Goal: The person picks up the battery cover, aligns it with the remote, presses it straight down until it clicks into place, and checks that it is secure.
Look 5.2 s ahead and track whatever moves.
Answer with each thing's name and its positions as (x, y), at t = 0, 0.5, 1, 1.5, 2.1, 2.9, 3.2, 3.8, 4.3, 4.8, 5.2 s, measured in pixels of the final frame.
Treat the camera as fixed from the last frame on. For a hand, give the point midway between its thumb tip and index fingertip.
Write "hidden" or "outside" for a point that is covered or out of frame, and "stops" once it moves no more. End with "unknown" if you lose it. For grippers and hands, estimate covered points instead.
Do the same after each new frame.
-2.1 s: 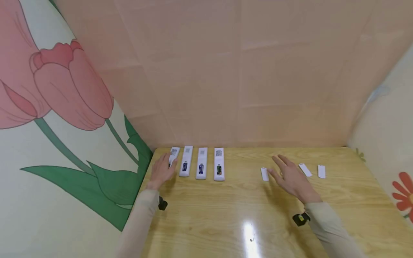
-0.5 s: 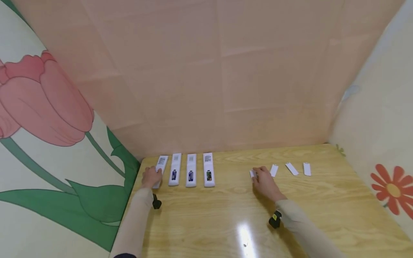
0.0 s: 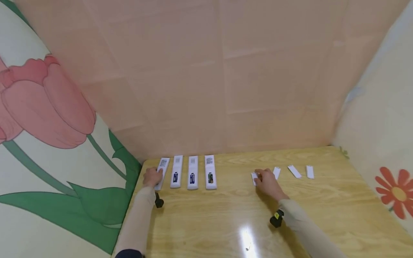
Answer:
white remote control: (162, 172) (162, 172) (162, 173) (161, 174) (160, 176) (163, 176) (165, 176) (172, 178) (176, 180) (181, 180) (185, 182)
white battery cover: (254, 178) (254, 179) (254, 180) (255, 180) (252, 179) (251, 181) (252, 181) (251, 181) (248, 181) (246, 182) (242, 182)
left hand: (166, 170) (167, 169) (167, 170) (165, 170) (165, 171) (167, 171) (170, 171) (176, 171) (181, 172) (186, 172) (189, 174)
right hand: (263, 175) (262, 176) (262, 178) (262, 176) (262, 174) (261, 176) (261, 176) (259, 175) (257, 175) (254, 176) (250, 176)

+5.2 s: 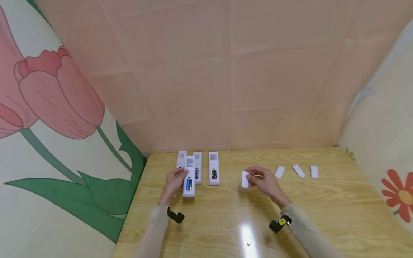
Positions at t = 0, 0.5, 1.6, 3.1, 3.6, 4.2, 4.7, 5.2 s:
white remote control: (189, 177) (193, 178) (202, 179) (213, 181) (214, 182) stops
white battery cover: (245, 179) (242, 179) (236, 183) (227, 185) (224, 185) (222, 187) (220, 188) (220, 189)
left hand: (193, 170) (197, 170) (205, 171) (216, 172) (218, 173) stops
right hand: (254, 174) (251, 173) (245, 177) (236, 178) (233, 180) (231, 181) (230, 181) (229, 183)

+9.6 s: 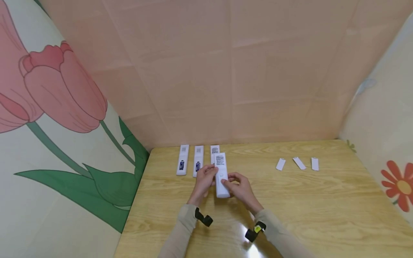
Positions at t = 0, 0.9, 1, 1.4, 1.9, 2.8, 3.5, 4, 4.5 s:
white remote control: (221, 175) (221, 174) (222, 174) (222, 173) (222, 174) (211, 173) (200, 170) (194, 170) (186, 168)
white battery cover: (222, 185) (222, 184) (223, 184) (223, 183) (223, 184) (211, 183) (200, 179) (195, 180) (186, 177)
left hand: (224, 166) (224, 166) (225, 165) (225, 165) (225, 166) (214, 165) (203, 163) (198, 163) (189, 161)
right hand: (231, 179) (231, 179) (232, 178) (232, 178) (232, 178) (220, 177) (211, 180) (206, 180) (197, 178)

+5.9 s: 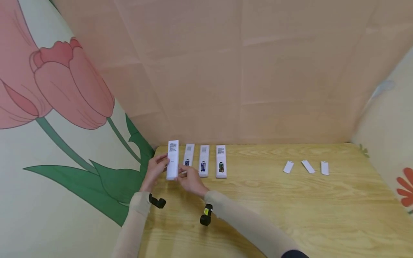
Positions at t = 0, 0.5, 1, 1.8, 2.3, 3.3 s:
white remote control: (173, 160) (171, 160) (172, 164) (171, 169) stops
white battery cover: (172, 169) (171, 168) (172, 172) (170, 177) stops
left hand: (176, 156) (175, 156) (176, 161) (175, 166) stops
right hand: (184, 172) (181, 173) (182, 177) (180, 181) (179, 183) (184, 178)

